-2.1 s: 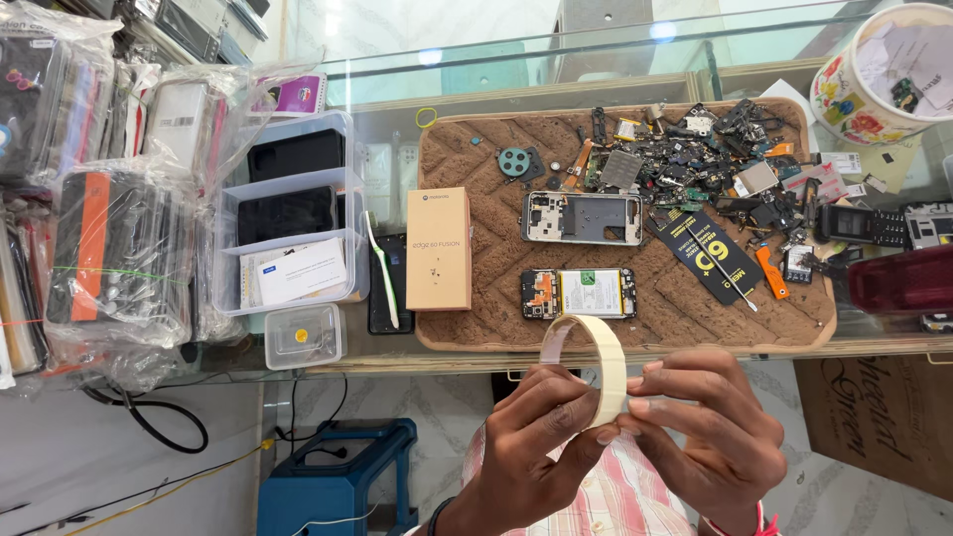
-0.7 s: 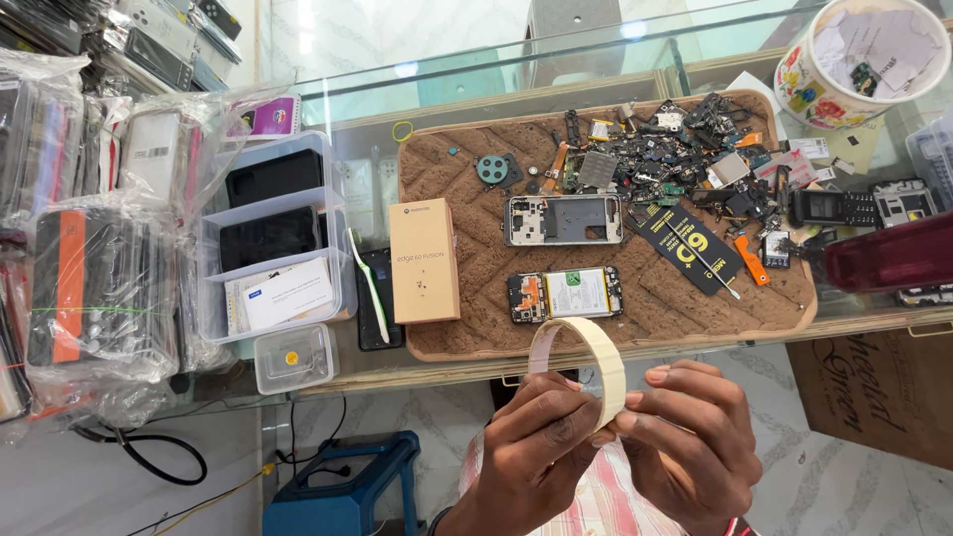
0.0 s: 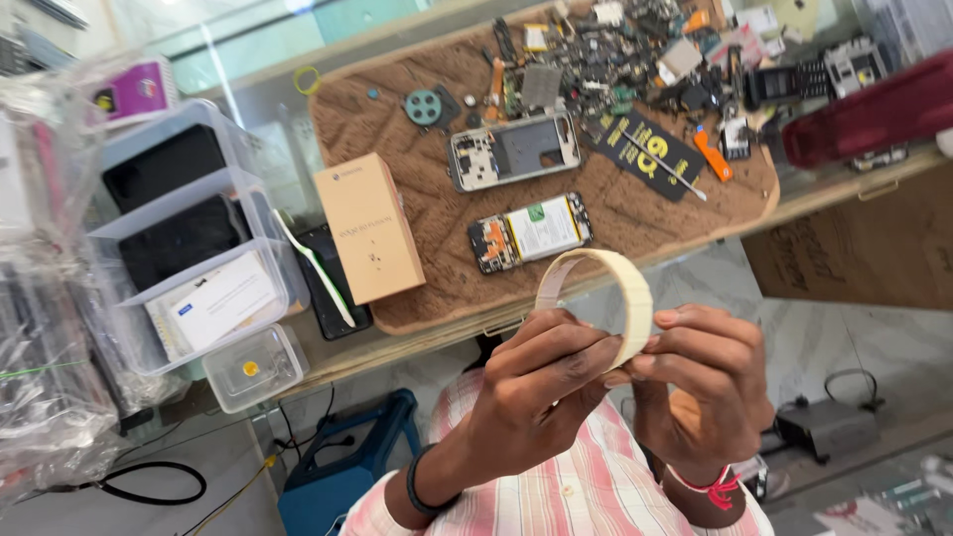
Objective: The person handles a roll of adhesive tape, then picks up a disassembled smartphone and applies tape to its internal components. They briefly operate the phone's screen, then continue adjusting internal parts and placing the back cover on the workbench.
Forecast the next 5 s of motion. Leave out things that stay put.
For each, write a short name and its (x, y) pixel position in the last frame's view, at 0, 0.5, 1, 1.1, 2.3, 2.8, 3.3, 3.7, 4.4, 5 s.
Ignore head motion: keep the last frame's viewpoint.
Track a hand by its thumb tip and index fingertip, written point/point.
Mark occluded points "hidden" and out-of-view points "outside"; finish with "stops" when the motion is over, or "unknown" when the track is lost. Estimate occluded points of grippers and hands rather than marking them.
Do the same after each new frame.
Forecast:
cream adhesive tape roll: (596, 308) (602, 329) (588, 322) (599, 315) (695, 210) (675, 213) (683, 222) (692, 233) (688, 237) (697, 215)
left hand: (606, 377)/(616, 345) (615, 402)/(625, 368) (619, 390)/(617, 353) (626, 387)/(626, 345) (733, 255)/(746, 208) (712, 256)/(713, 218) (712, 275)/(732, 235) (723, 290)/(744, 249) (719, 292)/(738, 253) (730, 272)/(745, 240)
right hand: (623, 343)/(646, 351) (628, 374)/(653, 377) (623, 361)/(640, 353) (644, 344)/(658, 347) (740, 221)/(762, 213) (718, 238)/(747, 201) (719, 256)/(743, 240) (726, 268)/(751, 257) (722, 270)/(742, 264) (730, 246)/(753, 243)

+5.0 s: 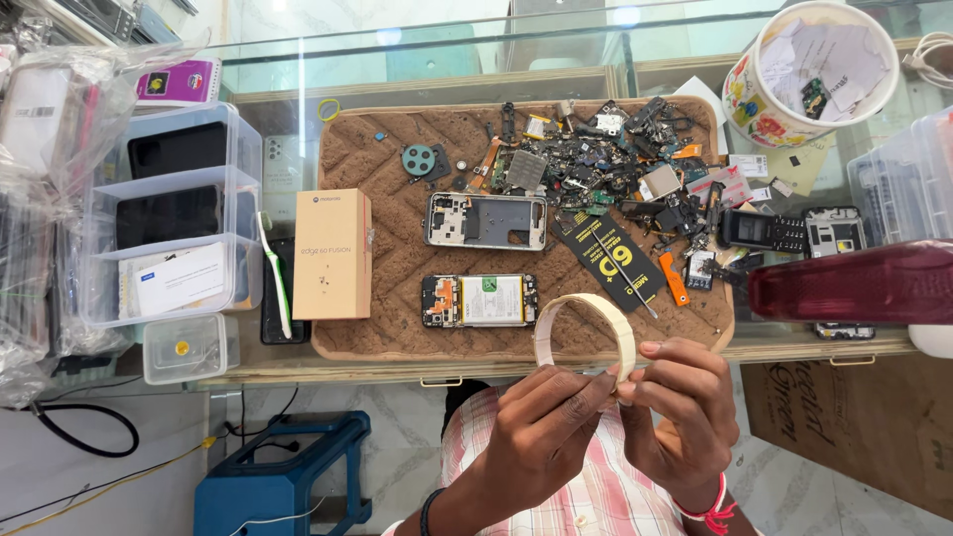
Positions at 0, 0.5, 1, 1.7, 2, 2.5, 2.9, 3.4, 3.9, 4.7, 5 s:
cream adhesive tape roll: (585, 339) (586, 326) (581, 332) (571, 346) (563, 348) (551, 361) (540, 358) (538, 360) (545, 361) (539, 349) (540, 351)
left hand: (602, 403)/(611, 379) (600, 391)/(612, 363) (592, 397)/(606, 366) (581, 414)/(598, 377) (579, 407)/(597, 368) (558, 422)/(582, 386) (555, 413)/(565, 375) (563, 404)/(562, 375) (564, 402)/(568, 371) (558, 391)/(565, 357) (560, 386)/(563, 356)
right hand: (611, 378)/(627, 382) (611, 365)/(630, 366) (604, 366)/(628, 370) (598, 386)/(620, 386) (593, 384)/(612, 378) (586, 393)/(603, 389) (571, 400)/(580, 371) (572, 395)/(589, 373) (584, 379)/(599, 378) (578, 382)/(581, 357) (578, 376)/(581, 362)

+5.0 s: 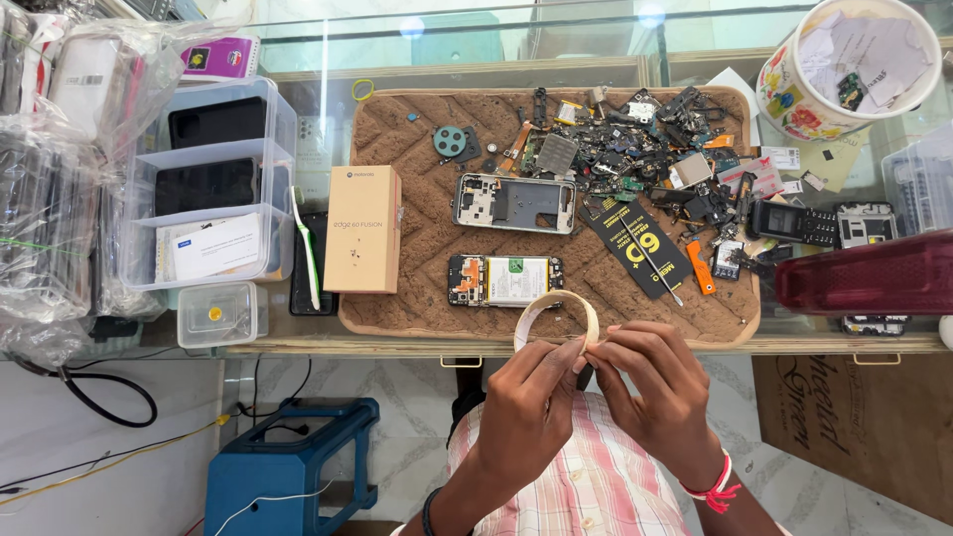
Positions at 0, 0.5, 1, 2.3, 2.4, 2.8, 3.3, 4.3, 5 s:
cream adhesive tape roll: (557, 331) (548, 323) (560, 324) (556, 329) (546, 334) (509, 332) (531, 294) (581, 309) (443, 245)
left hand: (575, 366)/(580, 336) (573, 360)/(576, 329) (574, 365)/(583, 334) (550, 353)/(559, 330) (543, 360)/(548, 340) (524, 362)/(528, 343) (549, 329)/(550, 315) (584, 336)/(586, 330) (466, 265)/(456, 254)
right hand: (594, 357)/(598, 342) (593, 346)/(598, 337) (596, 360)/(603, 327) (575, 357)/(580, 344) (568, 362)/(572, 350) (547, 359)/(539, 335) (569, 326)/(572, 312) (600, 339)/(598, 333) (608, 335)/(603, 325)

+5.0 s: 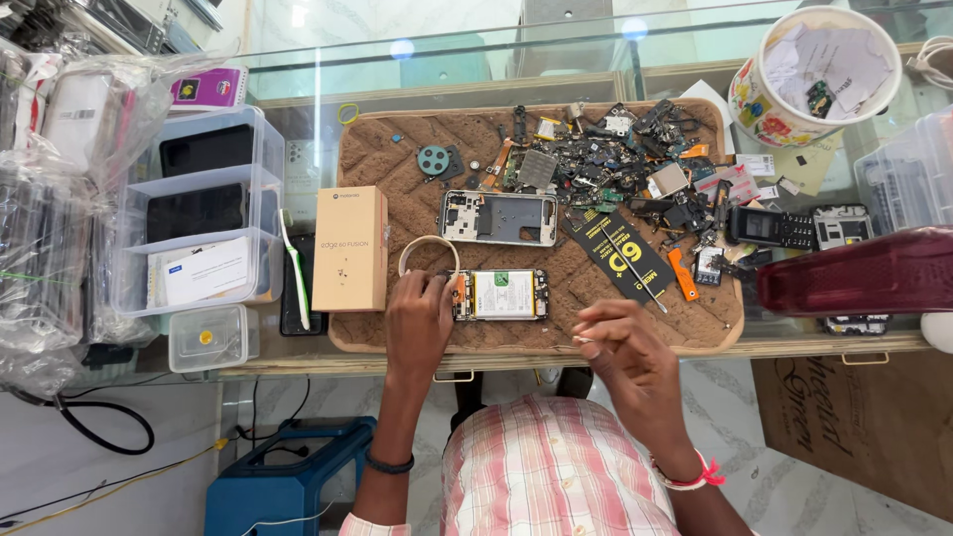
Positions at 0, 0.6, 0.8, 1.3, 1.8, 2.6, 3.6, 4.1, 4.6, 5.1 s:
small piece of tape: (581, 341) (578, 357) (564, 357) (571, 366) (568, 369) (571, 365) (535, 336) (526, 334) (546, 343) (554, 330)
small white scrap of tape backing: hidden hidden hidden hidden hidden hidden (621, 341) (648, 325) stops
left hand: (453, 286)/(442, 275) (567, 366)/(570, 350) (550, 356)/(557, 351) (565, 375)/(559, 356) (561, 369)/(560, 362) (565, 369)/(565, 356) (525, 338)/(535, 328) (525, 342)/(524, 325) (547, 351)/(541, 330) (550, 340)/(547, 323)
right hand: (592, 353)/(586, 342) (590, 368)/(598, 334) (586, 370)/(586, 347) (582, 372)/(574, 368) (579, 381)/(578, 355) (576, 372)/(581, 361) (634, 340)/(623, 325) (645, 334)/(644, 306) (552, 354)/(542, 344) (571, 330)/(559, 331)

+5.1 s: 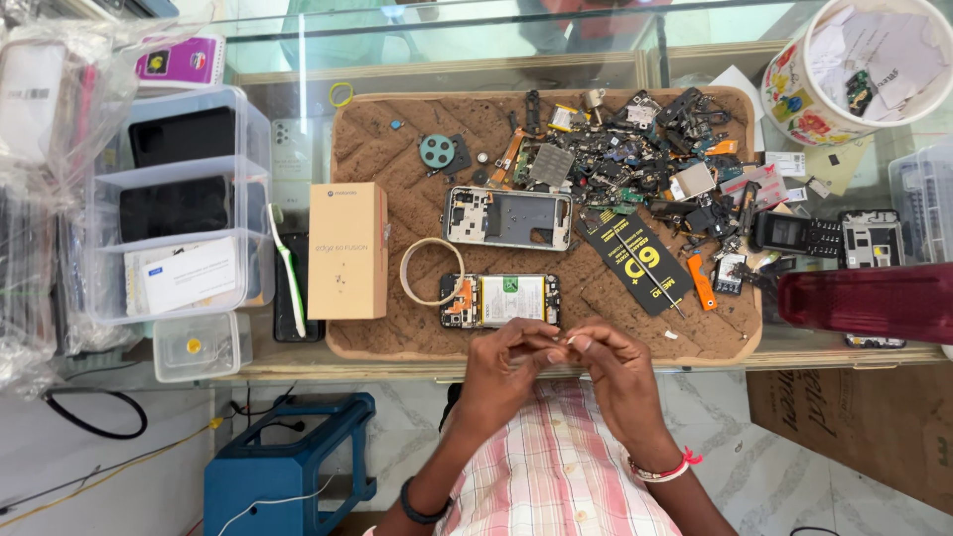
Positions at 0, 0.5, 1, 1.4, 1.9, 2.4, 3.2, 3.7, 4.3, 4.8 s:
opened smartphone with exposed battery: (499, 301) (506, 294) (503, 281) (545, 315) (577, 383) (591, 396) (604, 409) (595, 420) (586, 433) (587, 431)
small piece of tape: (567, 341) (600, 317) hidden hidden hidden hidden hidden hidden hidden hidden
left hand: (563, 354)/(560, 333) (521, 315)/(525, 262) (531, 264)/(526, 233) (538, 284)/(535, 261) (561, 358)/(572, 307) (572, 378)/(586, 334) (579, 400)/(595, 361) (573, 401)/(583, 345) (582, 402)/(598, 347) (584, 406)/(603, 345)
right hand: (584, 341)/(572, 341) (603, 323)/(598, 320) (620, 303)/(610, 298) (629, 312)/(620, 312) (576, 356)/(574, 340) (591, 384)/(596, 370) (594, 406)/(605, 394) (600, 405)/(604, 392) (607, 416)/(608, 394) (610, 416)/(611, 395)

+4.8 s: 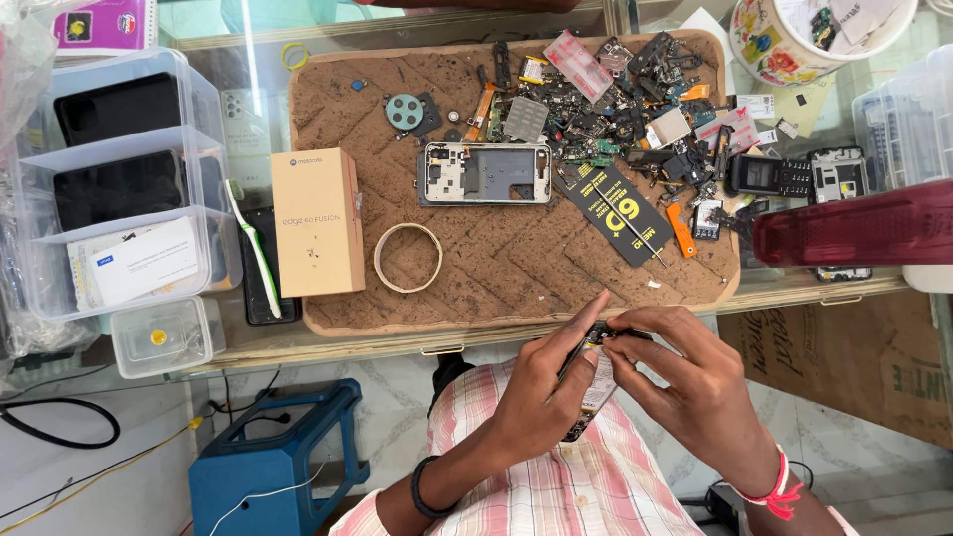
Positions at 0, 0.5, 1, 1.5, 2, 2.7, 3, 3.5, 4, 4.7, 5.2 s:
opened smartphone with exposed battery: (594, 378) (599, 374) (608, 367) (601, 373) (599, 371) (582, 365) (588, 352) (597, 356) (599, 351) stops
left hand: (588, 355)/(600, 293) (596, 350)/(605, 290) (604, 351)/(616, 294) (593, 339)/(607, 287) (590, 338)/(603, 286) (563, 323)/(570, 275) (540, 320)/(552, 281) (543, 329)/(544, 300) (550, 339)/(545, 303) (550, 333)/(549, 302) (543, 330)/(540, 306)
right hand: (615, 362)/(614, 340) (616, 361)/(617, 339) (618, 353)/(631, 317) (618, 356)/(626, 328) (608, 340)/(617, 312) (594, 343)/(603, 296) (581, 361)/(594, 305) (588, 370)/(604, 307) (595, 368)/(603, 307) (604, 362)/(608, 295) (604, 361)/(604, 300)

